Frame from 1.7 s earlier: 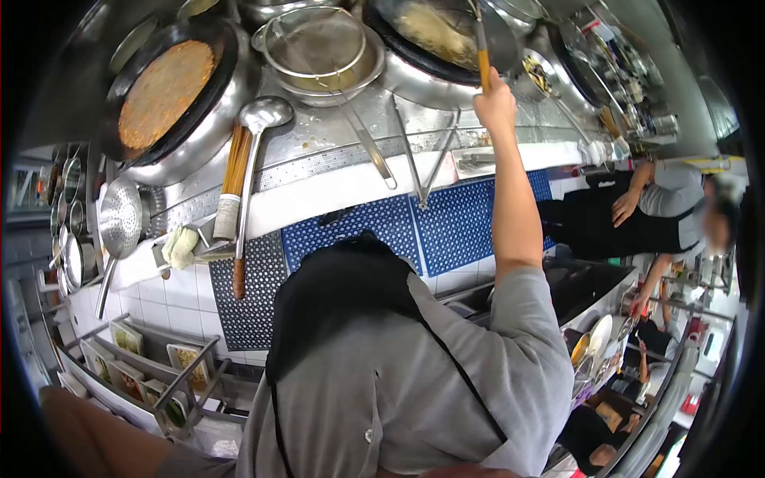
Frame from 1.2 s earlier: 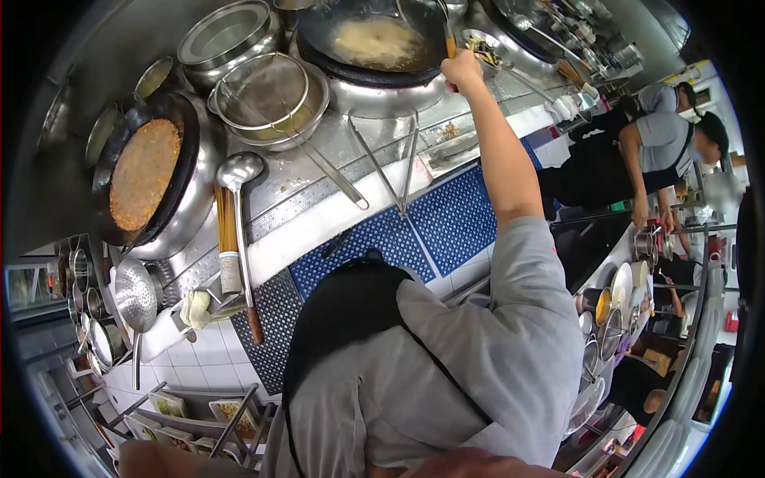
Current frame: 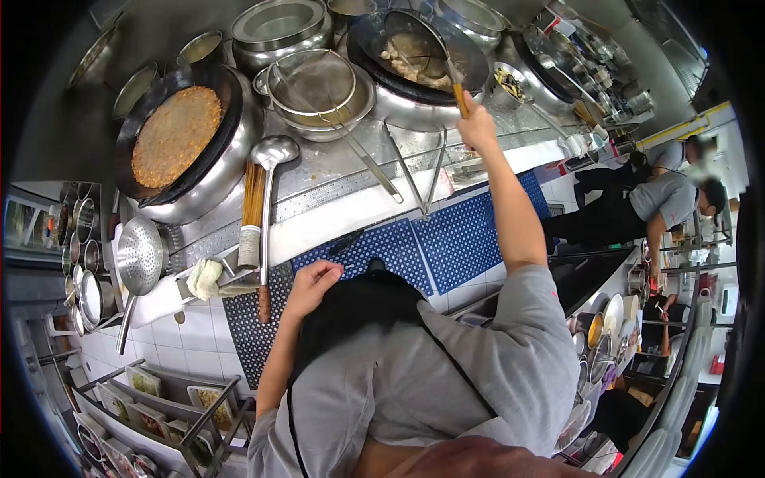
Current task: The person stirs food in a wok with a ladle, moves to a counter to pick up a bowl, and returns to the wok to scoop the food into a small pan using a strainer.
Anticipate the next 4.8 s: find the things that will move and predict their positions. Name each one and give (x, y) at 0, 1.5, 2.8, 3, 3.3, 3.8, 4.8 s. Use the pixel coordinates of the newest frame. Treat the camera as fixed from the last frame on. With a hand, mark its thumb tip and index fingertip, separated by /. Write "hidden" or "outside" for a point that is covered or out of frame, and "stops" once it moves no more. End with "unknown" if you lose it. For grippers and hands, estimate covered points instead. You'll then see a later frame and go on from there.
wire spider skimmer with wooden handle: (447, 66) (433, 74) stops
fine mesh strainer with metal handle: (314, 88) (314, 88) (314, 88) (314, 88) (314, 88) (314, 88) (277, 44)
left hand: (338, 273)/(341, 270) (317, 285)/(316, 287) (317, 304)/(312, 307) (313, 313)/(310, 315) (309, 314)/(303, 316) (267, 335)/(268, 330) (212, 289)/(188, 261)
right hand: (465, 122)/(468, 92) (467, 203)/(474, 198) (441, 186)/(442, 183) (441, 184)/(442, 183) (453, 171)/(454, 172) (431, 237)/(428, 242) (295, 147)/(292, 144)

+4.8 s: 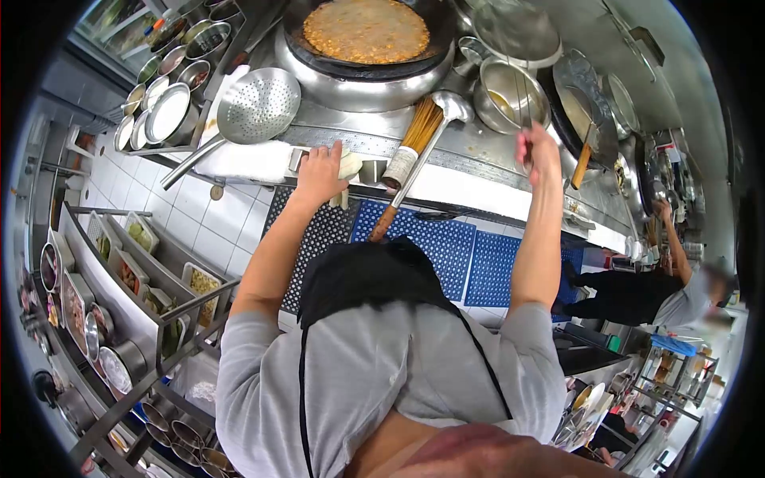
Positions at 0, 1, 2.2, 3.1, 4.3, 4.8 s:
fine mesh strainer with metal handle: (518, 36) (368, 14) (422, 20) (384, 20) (415, 38) (386, 26)
perforated steel skimmer ladle: (256, 108) (263, 109) (251, 110) (239, 48) outside outside
left hand: (342, 181)/(337, 140) (191, 181)/(180, 159) (222, 193)/(225, 181) (204, 148)/(207, 125) (301, 39)/(295, 45) (302, 36)/(297, 6)
right hand: (527, 127)/(522, 122) (396, 72)/(394, 70) (422, 81)/(420, 75) (400, 99)/(397, 95) (396, 88)/(391, 90) (390, 91)/(390, 88)

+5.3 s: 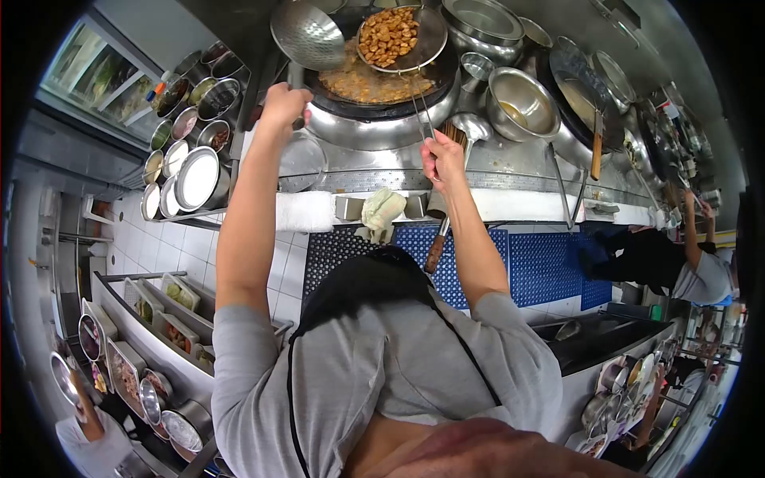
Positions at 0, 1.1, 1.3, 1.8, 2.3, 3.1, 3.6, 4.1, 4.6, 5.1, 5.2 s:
fine mesh strainer with metal handle: (403, 39) (408, 26) (421, 36) (374, 55) (400, 38) (372, 36) (421, 42) (380, 68) (388, 48) (382, 27) (362, 34)
perforated steel skimmer ladle: (307, 37) (335, 54) (331, 55) (311, 37) (291, 54) (347, 58) (334, 54) (326, 31) (311, 50) (306, 65) (314, 66)
left hand: (310, 94)/(308, 95) (330, 106)/(328, 108) (323, 113)/(321, 109) (299, 103)/(298, 94) (294, 109)/(290, 106) (342, 109)/(338, 109) (319, 114)/(316, 105) (299, 92)/(302, 85) (287, 119)/(288, 109) (292, 121)/(289, 115) (301, 120)/(298, 116)
right hand: (428, 140)/(425, 138) (459, 111)/(455, 99) (470, 101)/(471, 99) (417, 108)/(417, 108) (452, 129)/(449, 126) (447, 125)/(443, 113) (478, 98)/(472, 100) (440, 118)/(440, 109) (425, 114)/(426, 104) (473, 114)/(477, 96) (464, 110)/(468, 89)

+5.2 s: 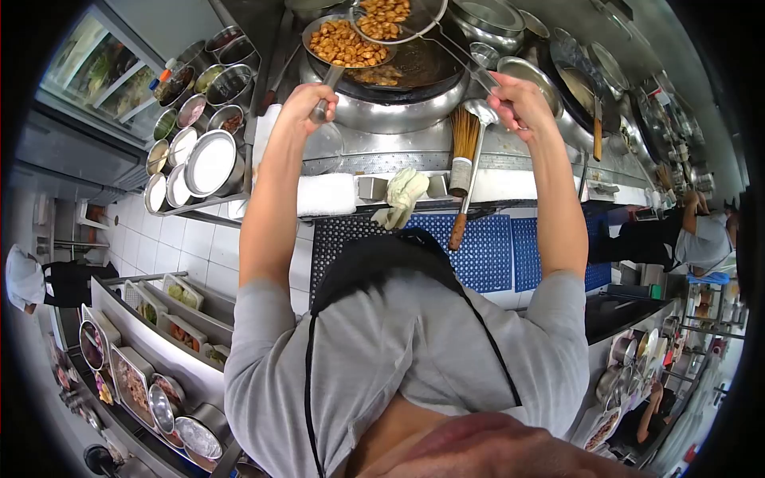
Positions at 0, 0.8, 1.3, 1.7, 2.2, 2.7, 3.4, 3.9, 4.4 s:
fine mesh strainer with metal handle: (399, 17) (393, 10) (406, 2) (433, 14) (439, 40) (392, 28) (452, 36) (397, 59) (421, 28)
perforated steel skimmer ladle: (348, 44) (360, 43) (361, 36) (361, 43) (359, 3) outside (343, 13) (342, 12) (346, 21)
left hand: (334, 96)/(330, 93) (342, 99)/(336, 89) (350, 105)/(347, 94) (345, 108)/(343, 99) (322, 54)/(326, 47) (327, 49)/(333, 38) (311, 70)/(318, 58) (308, 71)/(315, 58) (320, 87)/(320, 75)
right hand: (496, 91)/(495, 73) (489, 77)/(479, 53) (473, 72)/(467, 47) (488, 75)/(483, 53) (496, 90)/(490, 81) (447, 90)/(443, 82) (526, 83)/(521, 70) (477, 99)/(474, 95) (462, 89)/(460, 81)

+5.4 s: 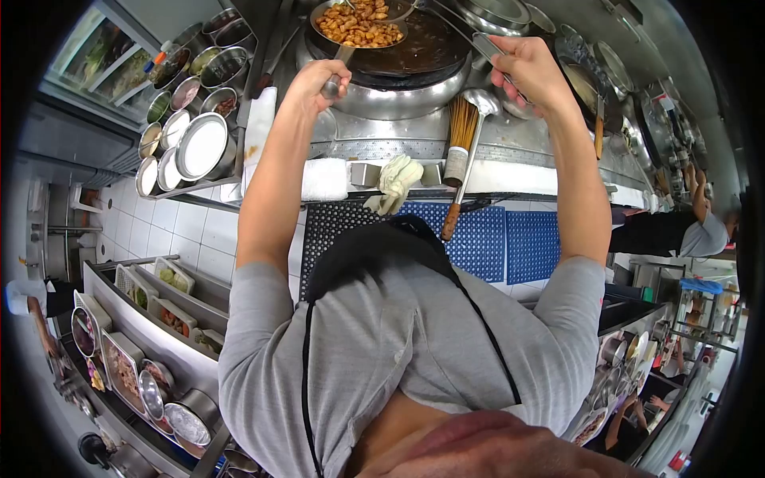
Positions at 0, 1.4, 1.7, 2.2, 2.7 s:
fine mesh strainer with metal handle: (385, 7) (453, 33) (433, 37) (391, 13) (448, 1)
perforated steel skimmer ladle: (357, 27) (352, 0) outside outside (335, 4)
left hand: (346, 72)/(342, 70) (315, 50)/(324, 41) (313, 33)/(321, 25) (310, 37)/(321, 27) (300, 75)/(306, 59)
right hand: (495, 61)/(490, 38) (512, 76)/(509, 75) (501, 81)/(500, 79) (439, 75)/(437, 67) (541, 82)/(536, 65)

